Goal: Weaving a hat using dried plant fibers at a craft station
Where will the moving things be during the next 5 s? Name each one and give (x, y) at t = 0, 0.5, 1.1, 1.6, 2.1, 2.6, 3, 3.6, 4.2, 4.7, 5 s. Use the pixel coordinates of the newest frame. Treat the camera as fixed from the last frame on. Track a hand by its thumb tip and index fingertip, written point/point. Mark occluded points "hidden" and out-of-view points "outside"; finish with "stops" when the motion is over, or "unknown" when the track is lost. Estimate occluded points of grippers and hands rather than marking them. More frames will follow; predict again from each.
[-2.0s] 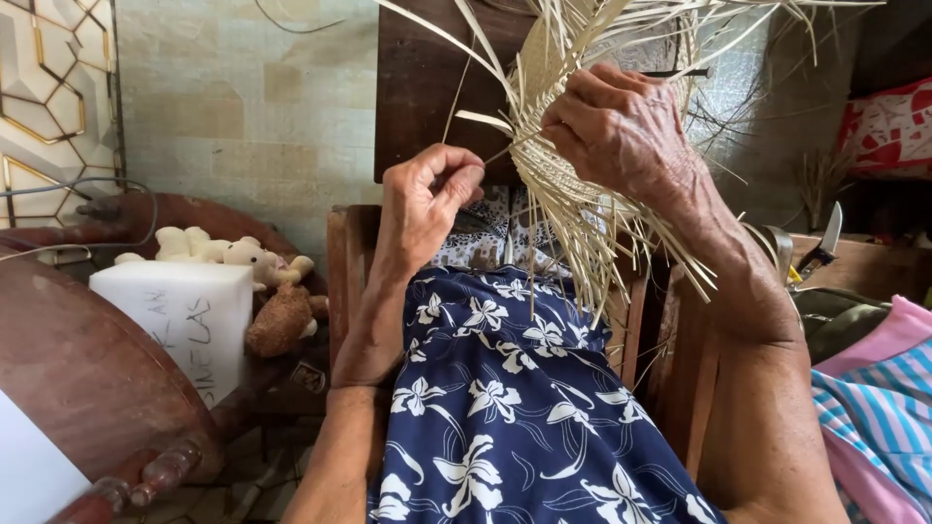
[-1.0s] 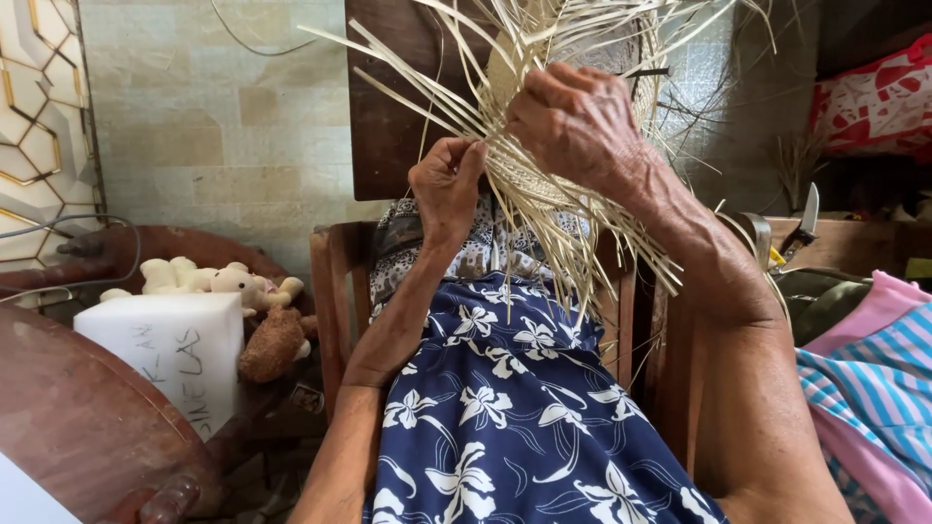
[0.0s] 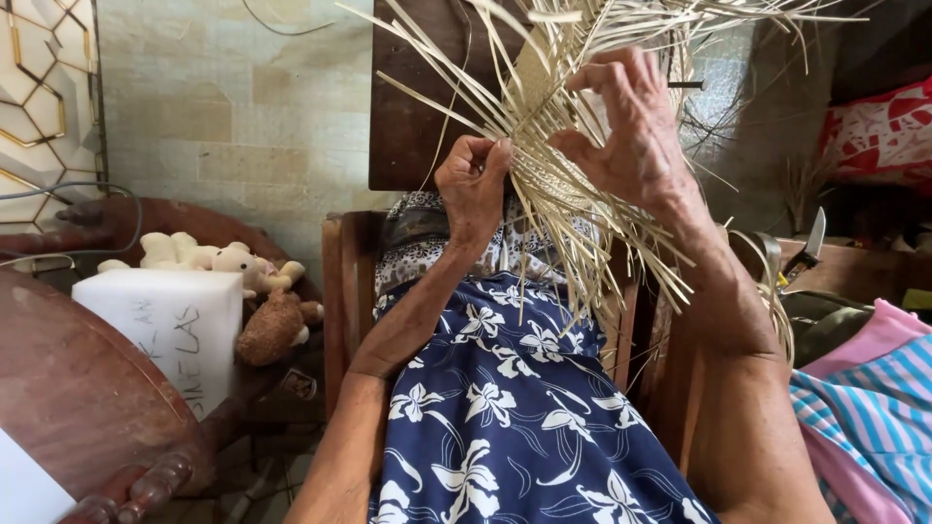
partly woven straw hat on a round form: (594, 102) (601, 109) (602, 108) (599, 110) (598, 110) (600, 113) (600, 104) (607, 99) (613, 104) stops
left hand: (505, 142)/(500, 153) (505, 144)/(503, 154) (507, 142)/(503, 152) (508, 143)/(504, 149) (507, 145)/(504, 147) (507, 149)/(506, 151) (508, 154)/(509, 150) (513, 144)/(520, 153) (499, 150)/(506, 152) (510, 140)/(514, 143) (506, 137)/(513, 154)
right hand: (550, 132)/(579, 88) (550, 126)/(587, 87) (562, 115)/(593, 84) (553, 152)/(580, 134) (576, 116)/(589, 119) (524, 149)/(516, 136) (527, 131)/(510, 134) (528, 158)/(521, 151) (518, 134)/(530, 135) (526, 99)/(511, 117) (540, 131)/(529, 105)

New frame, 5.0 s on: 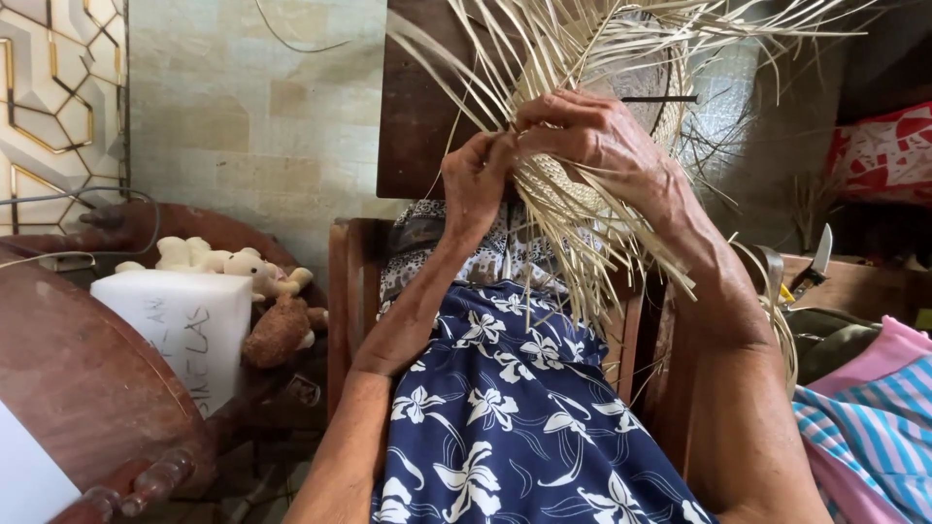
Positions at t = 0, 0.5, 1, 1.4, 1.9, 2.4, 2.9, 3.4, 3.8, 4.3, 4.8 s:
partly woven straw hat on a round form: (603, 114) (605, 110) (607, 107) (608, 109) (623, 110) (624, 113) (619, 112) (611, 109) (610, 109) (614, 112) (626, 116)
left hand: (505, 142)/(512, 160) (522, 139)/(525, 131) (520, 136)/(529, 143) (523, 134)/(531, 141) (538, 126)/(539, 148) (535, 127)/(531, 127) (531, 125)/(528, 146) (475, 127)/(517, 110) (536, 123)/(527, 121) (542, 123)/(523, 129) (542, 117)/(522, 134)
right hand: (538, 137)/(528, 113) (535, 107)/(522, 86) (521, 90)/(528, 102) (552, 115)/(538, 110) (546, 134)/(548, 134) (544, 95)/(539, 88) (548, 83)/(555, 92) (575, 93)/(563, 86) (560, 155)/(575, 150) (671, 207)/(669, 210) (717, 251)/(706, 256)

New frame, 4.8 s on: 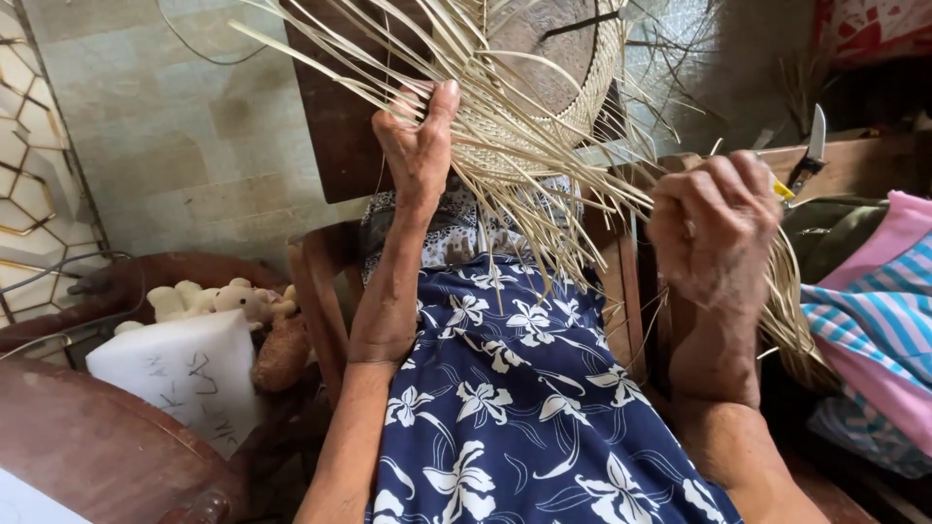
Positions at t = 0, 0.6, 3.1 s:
partly woven straw hat on a round form: (533, 65) (535, 82) (503, 57)
left hand: (450, 87)/(437, 111) (372, 71)/(394, 81) (499, 366)/(532, 359)
right hand: (666, 191)/(655, 198) (889, 153)/(898, 115) (575, 305)/(558, 267)

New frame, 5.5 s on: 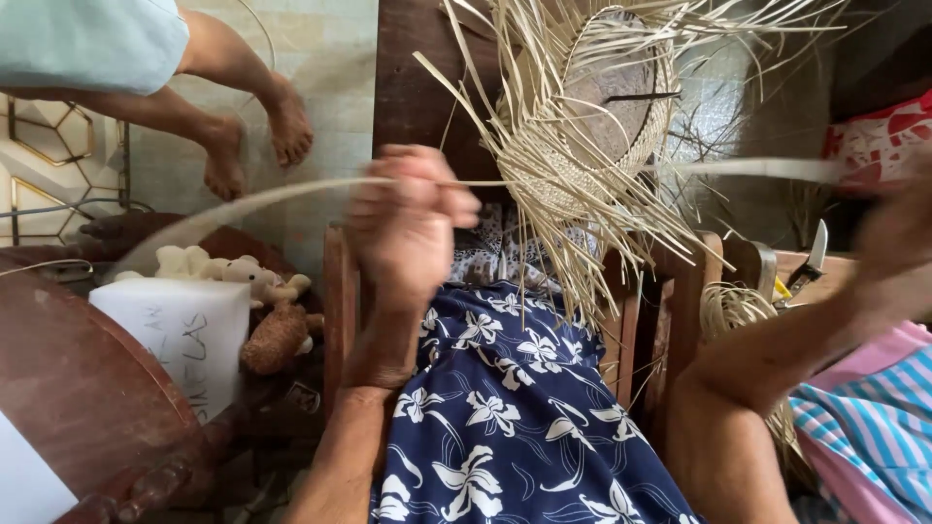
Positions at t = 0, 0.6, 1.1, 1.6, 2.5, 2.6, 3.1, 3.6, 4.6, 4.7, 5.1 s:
single dried fiber strip: (466, 182) (497, 156) (537, 143) (492, 161) (531, 138) (530, 135) hidden hidden hidden hidden hidden
left hand: (413, 185)/(431, 200) (435, 163)/(445, 154) (283, 202)/(359, 253) (347, 176)/(370, 176) (501, 162)/(500, 158) (497, 156)/(501, 160) (497, 156)/(498, 164) (494, 159)/(498, 161) (494, 158)/(501, 168) (495, 156)/(501, 165) (502, 152)/(500, 167)
right hand: (915, 192)/(921, 203) (647, 106)/(637, 137) (566, 122)/(586, 130) (545, 108)/(561, 126) (552, 102)/(576, 115) (560, 100)/(583, 107) (523, 129)/(532, 121) (502, 158)/(497, 153) (500, 111)/(501, 123) (497, 114)/(498, 121) (523, 116)/(508, 117)

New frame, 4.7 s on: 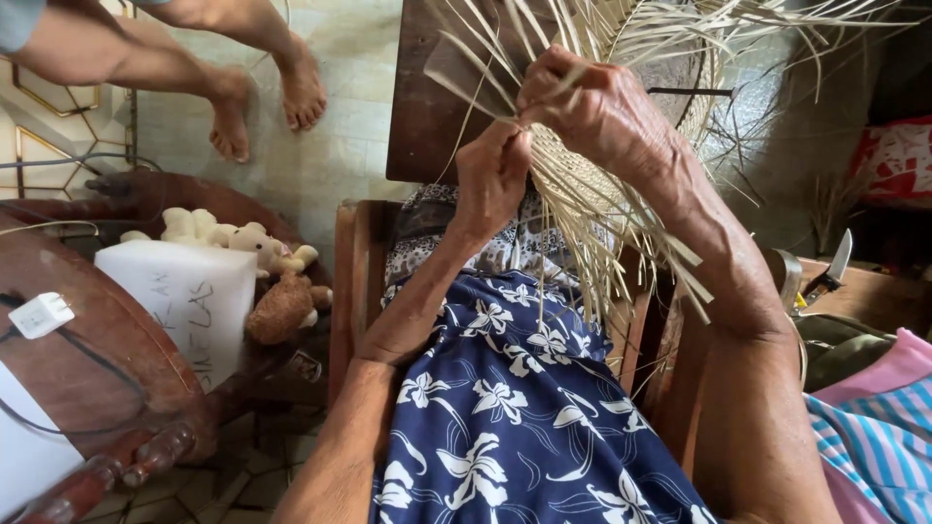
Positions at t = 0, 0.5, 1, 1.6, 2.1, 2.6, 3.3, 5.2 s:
partly woven straw hat on a round form: (623, 105) (627, 107) (628, 108) (635, 109) (633, 112) (632, 111) (643, 117) (622, 105)
left hand: (522, 136)/(528, 145) (530, 132)/(526, 147) (531, 126)/(528, 144) (541, 125)/(543, 129) (547, 123)/(544, 137) (552, 125)/(552, 135) (557, 122)/(553, 136) (208, 186)/(210, 189)
right hand: (531, 89)/(532, 97) (559, 93)/(542, 94) (557, 106)/(546, 99) (581, 83)/(564, 78) (571, 155)/(581, 162) (608, 189)/(621, 189) (752, 232)/(750, 247) unknown

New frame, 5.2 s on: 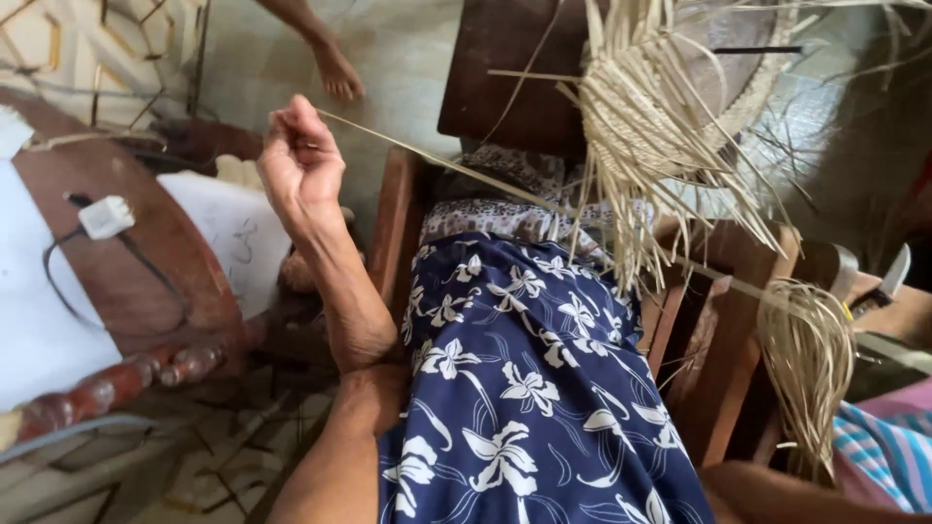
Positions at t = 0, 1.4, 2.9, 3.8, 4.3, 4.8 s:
partly woven straw hat on a round form: (681, 76) (681, 76) (700, 67) (716, 51) (726, 41) (697, 54)
single dried fiber strip: (539, 201) (401, 281) hidden hidden hidden hidden
left hand: (280, 113)/(282, 116) (474, 254)/(463, 267) (648, 49)/(643, 42) outside/(661, 13) (704, 8)/(670, 6) (583, 8)/outside

